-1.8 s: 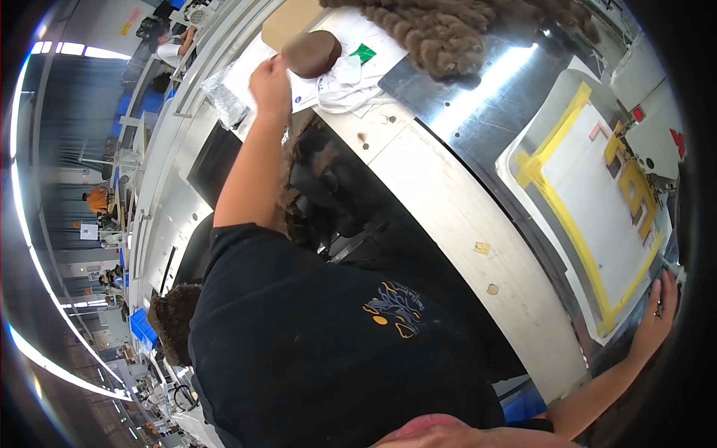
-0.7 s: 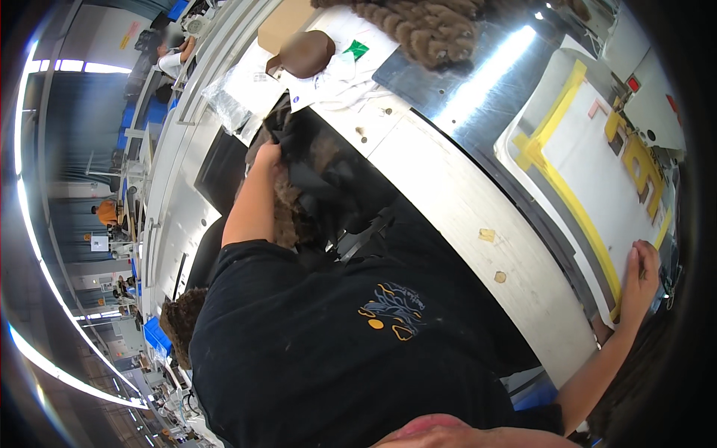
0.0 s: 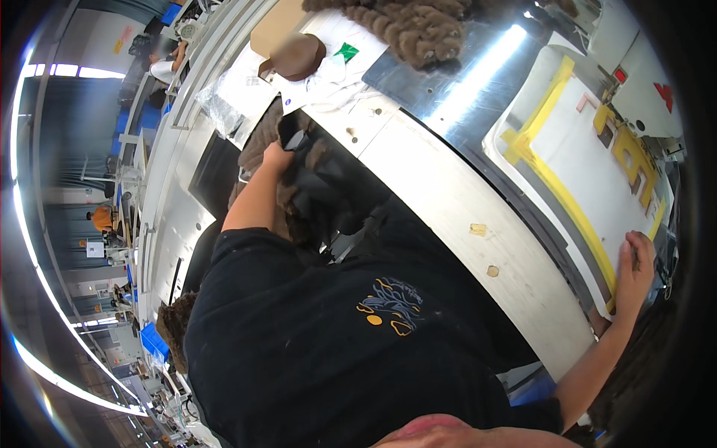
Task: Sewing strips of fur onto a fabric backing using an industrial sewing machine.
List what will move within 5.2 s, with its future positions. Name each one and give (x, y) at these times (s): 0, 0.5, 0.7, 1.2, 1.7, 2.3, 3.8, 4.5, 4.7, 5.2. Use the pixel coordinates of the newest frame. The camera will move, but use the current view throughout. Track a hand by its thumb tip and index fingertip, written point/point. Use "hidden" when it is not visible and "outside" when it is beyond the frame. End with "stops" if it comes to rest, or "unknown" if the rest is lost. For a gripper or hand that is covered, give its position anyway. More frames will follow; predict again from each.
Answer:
brown fur panel with black straps: (269, 140) (266, 139) (262, 140) (263, 140) (264, 142) (258, 138) (597, 285) (542, 264) (537, 268) (531, 262)
left hand: (291, 153)/(281, 150) (262, 146)/(260, 149) (282, 160)/(274, 161) (275, 162)/(268, 161) (277, 164)/(274, 162) (245, 150)/(249, 152) (539, 235)/(571, 195) (542, 201)/(561, 186) (534, 212)/(556, 201) (594, 154)/(599, 139)
right hand: (629, 246)/(631, 239) (629, 245)/(630, 238) (629, 246)/(630, 239) (628, 248)/(630, 240) (629, 248)/(630, 240) (629, 247)/(629, 240) (611, 346)/(645, 320) (592, 299)/(618, 243) (595, 282)/(612, 247) (629, 247)/(639, 220)

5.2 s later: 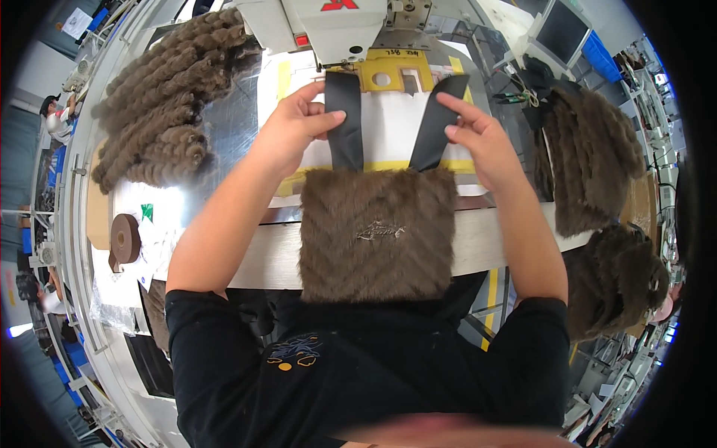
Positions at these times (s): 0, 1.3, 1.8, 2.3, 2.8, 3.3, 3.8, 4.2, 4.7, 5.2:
brown fur panel with black straps: (378, 235) (390, 189) (393, 187) (388, 190) (388, 181) (390, 170) (391, 174) (382, 159) (388, 169) (388, 153)
left hand: (343, 115)/(343, 97) (336, 134)/(321, 114) (331, 136)/(331, 118) (330, 136)/(334, 127) (323, 132)/(323, 118) (325, 116)/(321, 103) (326, 119)/(324, 104) (330, 119)/(319, 97) (332, 121)/(326, 110) (330, 103)/(322, 103)
right hand: (448, 131)/(439, 103) (460, 135)/(460, 118) (453, 133)/(451, 125) (457, 141)/(454, 132) (447, 125)/(444, 117) (448, 103)/(451, 96) (437, 54)/(439, 52) (450, 56)/(453, 53) (453, 125)/(455, 113) (450, 105)/(449, 89)

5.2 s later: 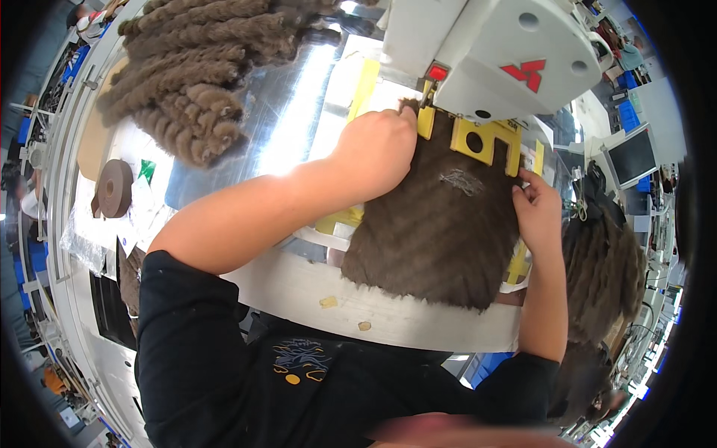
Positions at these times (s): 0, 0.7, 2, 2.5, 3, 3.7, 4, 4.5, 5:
brown fur panel with black straps: (439, 213) (438, 206) (444, 223) (445, 216) (446, 213) (445, 215) (445, 216) (453, 220) (450, 221)
left hand: (407, 135)/(397, 131) (396, 143)/(401, 115) (387, 128)/(392, 118) (398, 127)/(389, 119) (392, 133)/(395, 115) (382, 126)/(382, 122) (388, 124)/(386, 118) (445, 178)/(459, 124) (405, 132)/(396, 87)
right hand: (516, 189)/(520, 170) (519, 195)/(521, 171) (514, 187)/(513, 168) (517, 187)/(516, 169) (518, 189)/(517, 166) (518, 189)/(515, 167) (517, 187)/(515, 164) (515, 185)/(513, 163) (514, 182)/(512, 157)

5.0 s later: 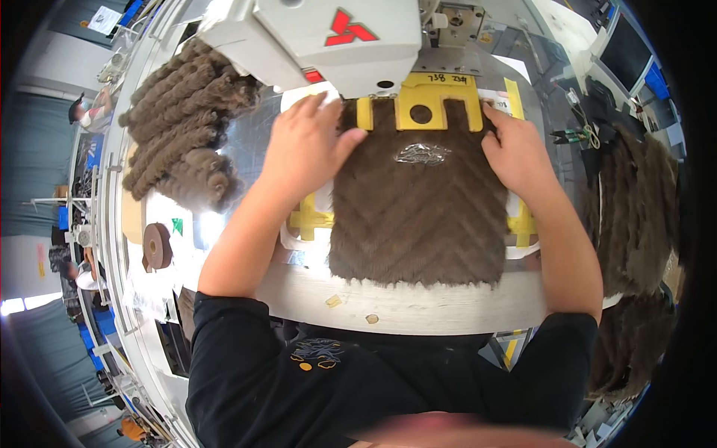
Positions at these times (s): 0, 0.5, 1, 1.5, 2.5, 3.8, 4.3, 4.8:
brown fur panel with black straps: (420, 198) (417, 205) (408, 211) (400, 229) stops
long twisted brown fur strip: hidden hidden (197, 185) (180, 208) (533, 102) (450, 147) (434, 159) (438, 147)
left hand: (355, 130)/(334, 93) (337, 111)/(312, 80) (193, 207)/(200, 187) (187, 225)/(181, 199) (361, 170)/(363, 121) (348, 245)/(316, 128) (350, 240)/(315, 197) (350, 244)/(319, 198)
right hand: (492, 134)/(485, 109) (490, 133)/(483, 106) (491, 130)/(488, 103) (492, 126)/(492, 93) (660, 134)/(623, 61) (591, 115)/(562, 80) (522, 102)/(509, 88) (507, 97)/(496, 91)

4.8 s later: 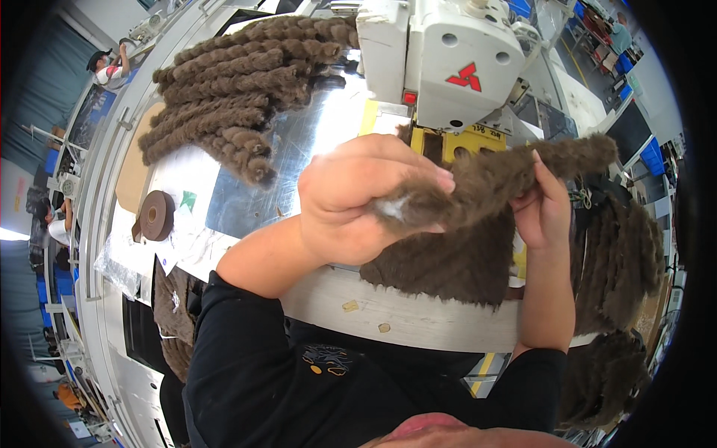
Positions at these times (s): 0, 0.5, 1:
long twisted brown fur strip: (493, 179) (408, 133) (391, 193)
left hand: (431, 236)/(440, 188) (252, 105)/(272, 59) (309, 71)/(321, 46)
right hand: (535, 155)/(528, 149) (619, 158)/(629, 143) (429, 310)/(446, 282)

